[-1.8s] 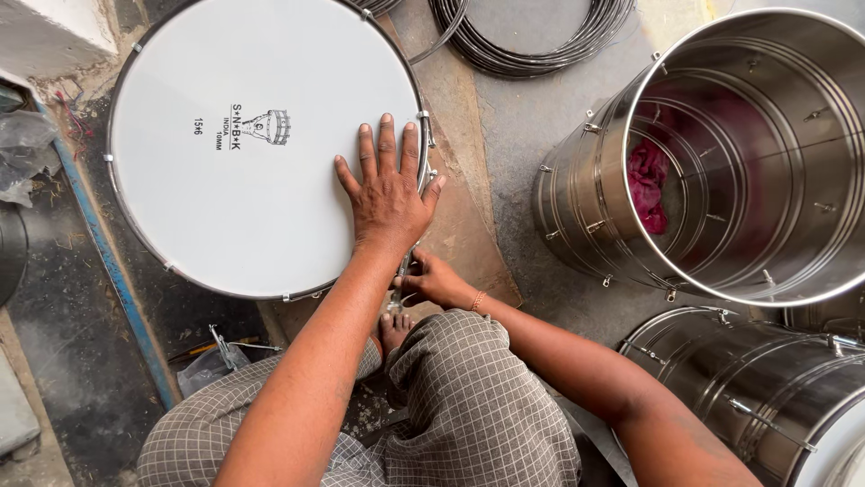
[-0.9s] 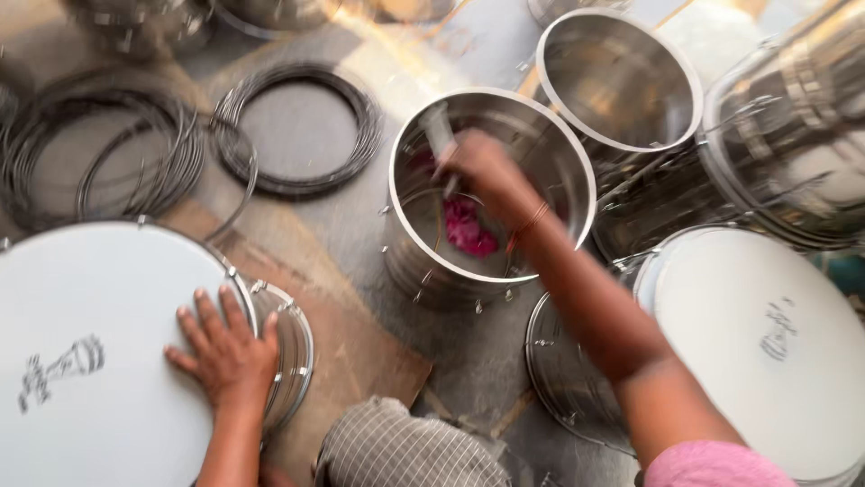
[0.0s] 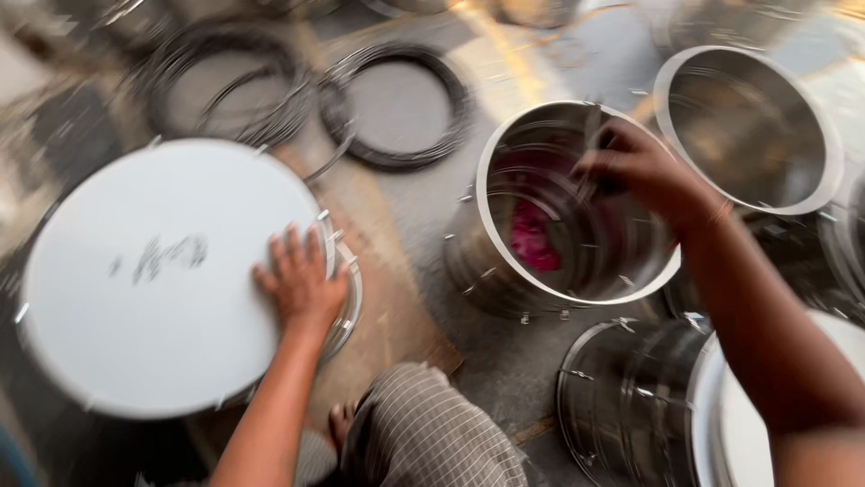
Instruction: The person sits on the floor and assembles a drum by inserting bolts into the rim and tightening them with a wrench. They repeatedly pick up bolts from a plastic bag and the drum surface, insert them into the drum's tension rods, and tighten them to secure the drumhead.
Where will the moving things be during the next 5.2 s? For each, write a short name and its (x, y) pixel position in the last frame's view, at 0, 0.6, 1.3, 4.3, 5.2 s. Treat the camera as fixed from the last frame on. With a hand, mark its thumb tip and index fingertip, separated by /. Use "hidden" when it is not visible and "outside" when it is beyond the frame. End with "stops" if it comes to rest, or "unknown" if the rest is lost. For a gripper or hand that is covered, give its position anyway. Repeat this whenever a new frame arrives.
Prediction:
small metal wrench: (591, 146) (337, 350) (348, 334) (385, 192) (487, 210)
right hand: (596, 163)/(592, 148) (333, 366)/(338, 354) (340, 337)/(342, 339) (385, 211)/(389, 212) outside

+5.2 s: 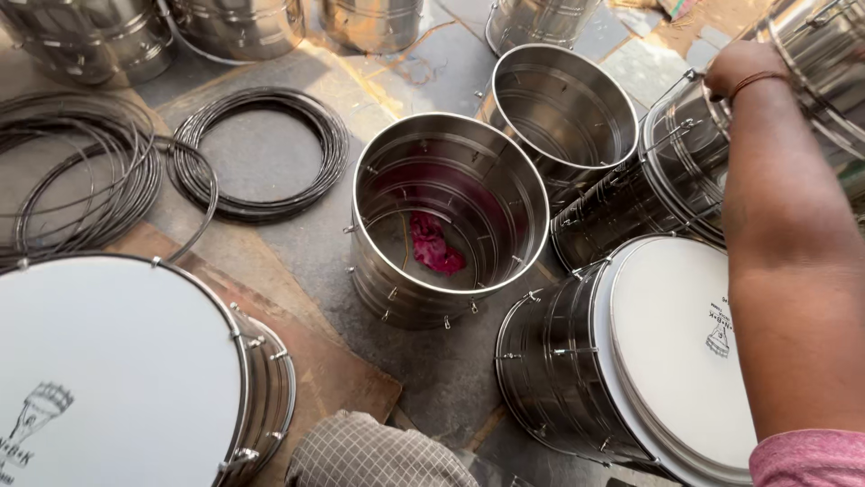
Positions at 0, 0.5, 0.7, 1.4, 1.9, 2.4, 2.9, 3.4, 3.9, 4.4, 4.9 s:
steel drum with white printed drumhead: hidden (133, 390) (151, 351) (111, 401) stops
small metal wrench: (371, 247) (429, 237) (367, 347) (412, 301) (311, 426) (314, 325) (314, 422) (328, 360) (315, 422) (325, 355) (317, 420)
right hand: (707, 76)/(724, 70) (454, 244)/(444, 231) (374, 359)/(373, 357) (404, 292)/(405, 282) (307, 444)/(302, 433) (316, 329)/(317, 325) (309, 434)/(307, 421) (327, 374)/(329, 369) (315, 431)/(312, 422) (322, 374)/(329, 374) (313, 431)/(311, 421)

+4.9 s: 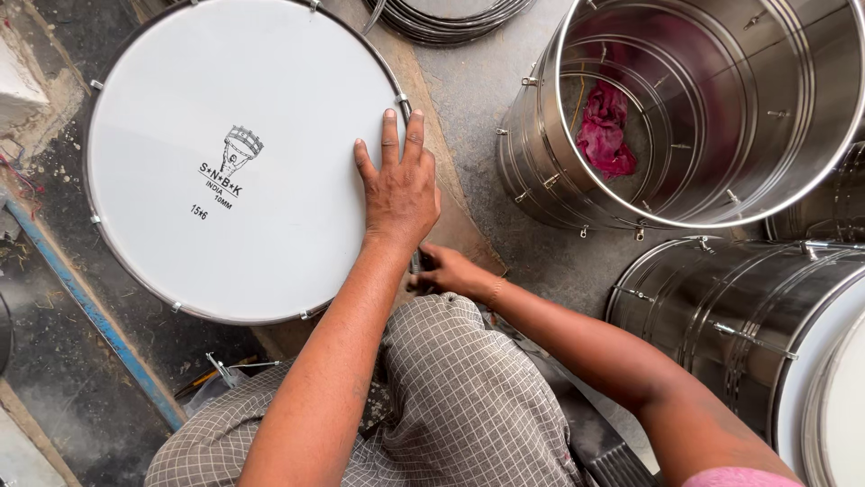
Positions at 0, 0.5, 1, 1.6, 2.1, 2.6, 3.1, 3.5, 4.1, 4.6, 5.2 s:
steel drum with white printed drumhead: (251, 158) (251, 158) (251, 158) (251, 158) (242, 144) (238, 159) (176, 215) (218, 176) stops
small metal wrench: (418, 266) (446, 207) (411, 268) (459, 222) (455, 160) (418, 168) (411, 195) (404, 258) (404, 253) (428, 229) (486, 245)
left hand: (428, 184)/(417, 168) (430, 188)/(417, 172) (427, 183)/(417, 167) (440, 178)/(425, 125) (244, 262)/(147, 233) (183, 269)/(167, 262) (225, 321)/(216, 330) (418, 197)/(374, 124) (406, 187)/(376, 124) (405, 197)/(388, 132) (397, 191)/(383, 130)
right hand: (411, 276)/(411, 265) (442, 215)/(449, 216) (401, 272)/(397, 262) (468, 236)/(474, 223) (439, 193)/(458, 187) (400, 180)/(418, 181) (408, 204)/(412, 205) (403, 274)/(406, 269) (401, 261)/(402, 262) (431, 245)/(428, 238) (486, 232)/(489, 225)

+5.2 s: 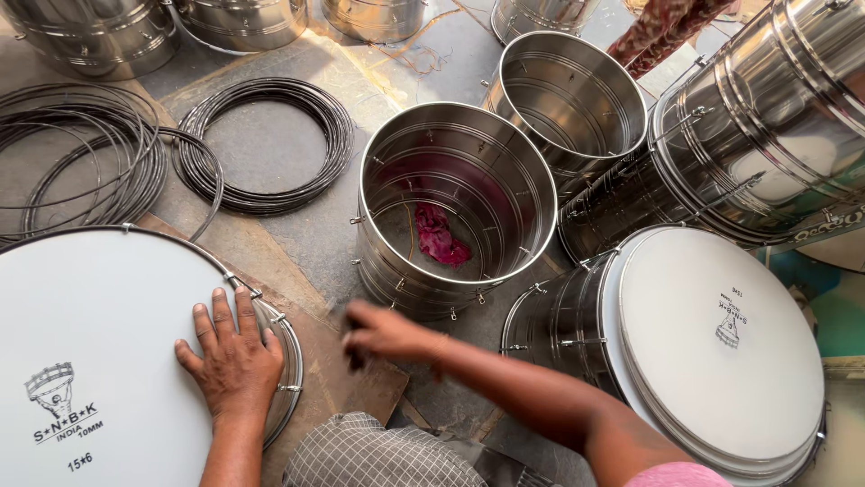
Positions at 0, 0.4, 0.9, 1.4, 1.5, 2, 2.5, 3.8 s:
small metal wrench: (354, 345) (375, 332) (397, 317) (417, 304) (411, 348) (383, 363) (282, 417) (303, 358)
long metal tool with brown handle: hidden hidden (665, 26) (385, 302) (384, 342) (365, 348) (344, 332) (344, 332)
left hand: (268, 335)/(241, 292) (266, 333)/(242, 292) (264, 334)/(244, 289) (249, 338)/(227, 292) (247, 338)/(226, 292) (252, 341)/(226, 297) (252, 340)/(230, 292) (279, 338)/(241, 294)
right hand: (349, 335)/(351, 329) (624, 57)/(637, 62) outside (423, 325)/(429, 315) (411, 366)/(420, 358) (384, 370)/(389, 374) (276, 416)/(272, 420) (299, 371)/(302, 371)

